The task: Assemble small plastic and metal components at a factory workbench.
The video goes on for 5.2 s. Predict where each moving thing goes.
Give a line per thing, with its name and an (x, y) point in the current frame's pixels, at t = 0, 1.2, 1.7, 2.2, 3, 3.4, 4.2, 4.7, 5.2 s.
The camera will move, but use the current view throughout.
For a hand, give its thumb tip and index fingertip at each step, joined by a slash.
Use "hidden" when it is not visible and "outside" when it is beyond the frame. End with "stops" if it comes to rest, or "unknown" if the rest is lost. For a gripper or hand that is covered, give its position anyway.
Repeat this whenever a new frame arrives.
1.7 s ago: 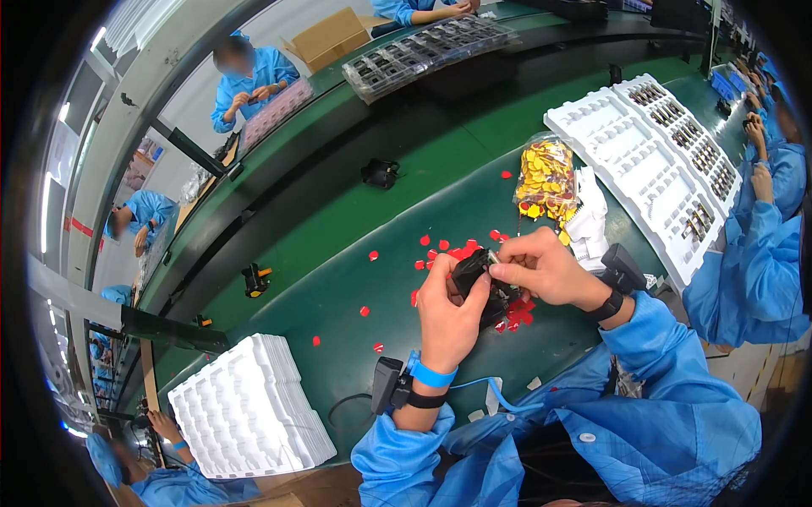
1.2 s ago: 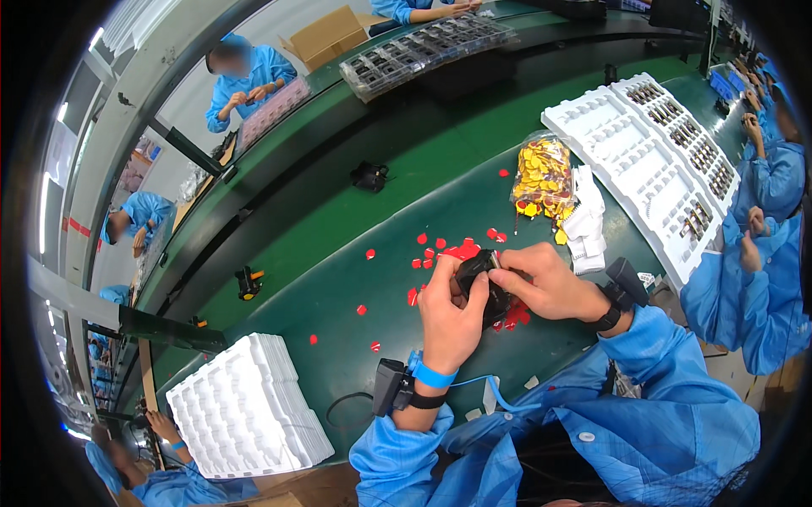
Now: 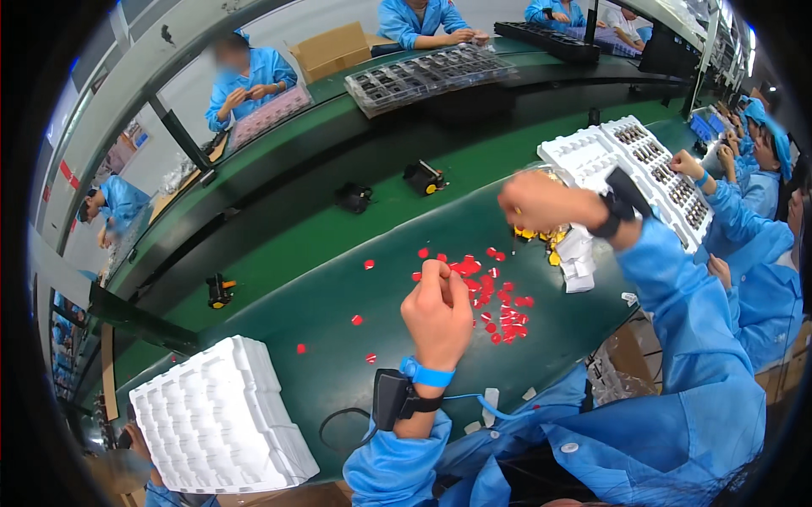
yellow disc with wire: hidden (463, 257) (466, 263) (460, 272) (458, 263) (458, 258) (448, 273) (464, 269) (462, 271)
left hand: (453, 272)/(449, 279) (462, 272)/(478, 286) (453, 274)/(475, 290) (469, 292)/(480, 312) (404, 273)/(411, 283) (453, 268)/(449, 269) (435, 264)/(452, 288) (460, 274)/(471, 286) (459, 282)/(466, 288)
right hand: (513, 216)/(515, 211) (474, 265)/(463, 255) (483, 255)/(473, 258) (479, 284)/(471, 276) (431, 272)/(438, 262) (460, 236)/(460, 249) (468, 257)/(471, 268) (471, 268)/(473, 283) (471, 272)/(469, 283)

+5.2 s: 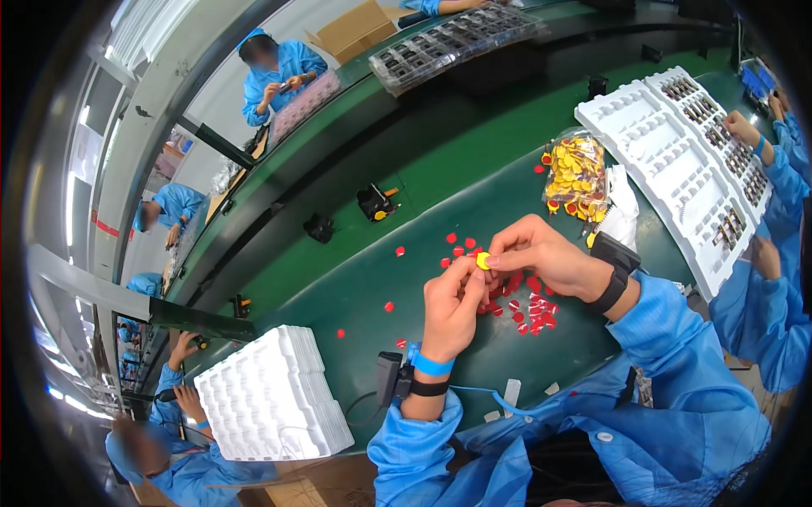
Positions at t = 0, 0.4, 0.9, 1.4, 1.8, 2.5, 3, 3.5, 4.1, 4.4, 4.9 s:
black plastic housing: (318, 228) (318, 228) (339, 227) (359, 226) (459, 274) (470, 279) (478, 271) (485, 281) (500, 275) (486, 282) (491, 302)
yellow disc with wire: (483, 260) (506, 209) (519, 196) (506, 212) (481, 267) (484, 295) (481, 287) (470, 279) (482, 283) (480, 300) hidden
left hand: (479, 272)/(489, 277) (427, 254)/(419, 259) (357, 212)/(341, 219) (367, 225)/(372, 234) (487, 281)/(472, 275) (485, 293)/(485, 287) (476, 280)/(485, 276) (466, 276)/(480, 275) (465, 287)/(480, 279) (457, 293)/(465, 279) (472, 291)/(486, 288)
right hand: (492, 262)/(490, 272) (511, 207)/(507, 218) (519, 195)/(522, 210) (510, 211)/(513, 227) (497, 261)/(501, 267) (498, 289)/(502, 282) (481, 278)/(474, 254) (480, 261)/(473, 266) (481, 276)/(475, 264) (473, 281)/(465, 273) (549, 314)/(542, 279)

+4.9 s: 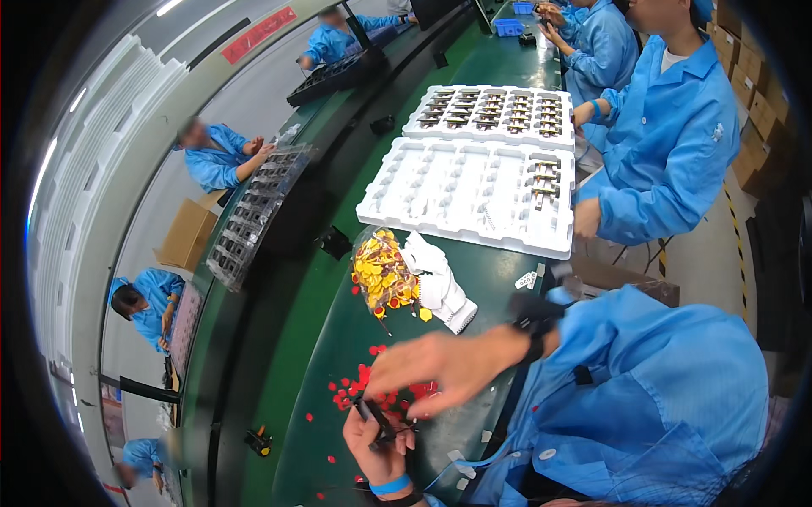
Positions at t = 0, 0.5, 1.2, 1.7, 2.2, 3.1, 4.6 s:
black plastic housing: (374, 418) (368, 411) (359, 416) (353, 422) (351, 428) (273, 396) (273, 396)
black plastic housing: (334, 242) (334, 242) (334, 242) (334, 242) (334, 242) (329, 265) (334, 331)
small metal component: hidden (553, 191) (380, 390) (374, 388) (369, 390) hidden hidden
left hand: (362, 417)/(374, 406) (369, 411)/(367, 403) (378, 397)/(374, 409) (372, 399)/(370, 412) (372, 407)/(361, 410) (358, 405)/(358, 410) (376, 400)/(378, 406)
right hand: (412, 402)/(384, 384) (551, 190)/(556, 183) (395, 400)/(407, 390) (386, 400)/(396, 390) (377, 396)/(389, 381) (325, 269)/(313, 261) (390, 291)/(390, 286)

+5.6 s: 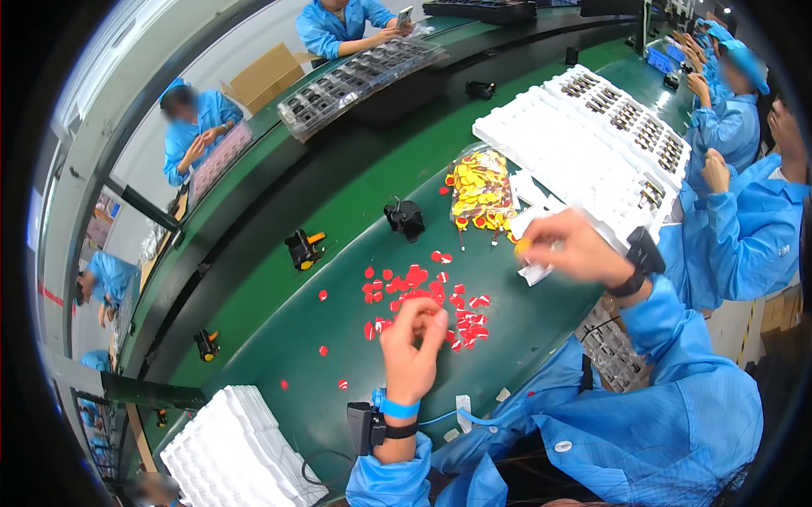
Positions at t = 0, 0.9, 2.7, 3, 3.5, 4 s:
bunch of white paper slips: (533, 222) (532, 234) (536, 230) (536, 230) (536, 230) (529, 193)
left hand: (437, 313)/(436, 313) (440, 312)/(446, 319) (416, 312)/(422, 323) (420, 315)/(426, 325) (437, 316)/(442, 323) (437, 313)/(439, 319)
right hand: (525, 258)/(525, 256) (533, 276)/(541, 221) (568, 305)/(567, 297) (565, 299)/(564, 292) (588, 270)/(591, 263) (542, 207)/(550, 201)

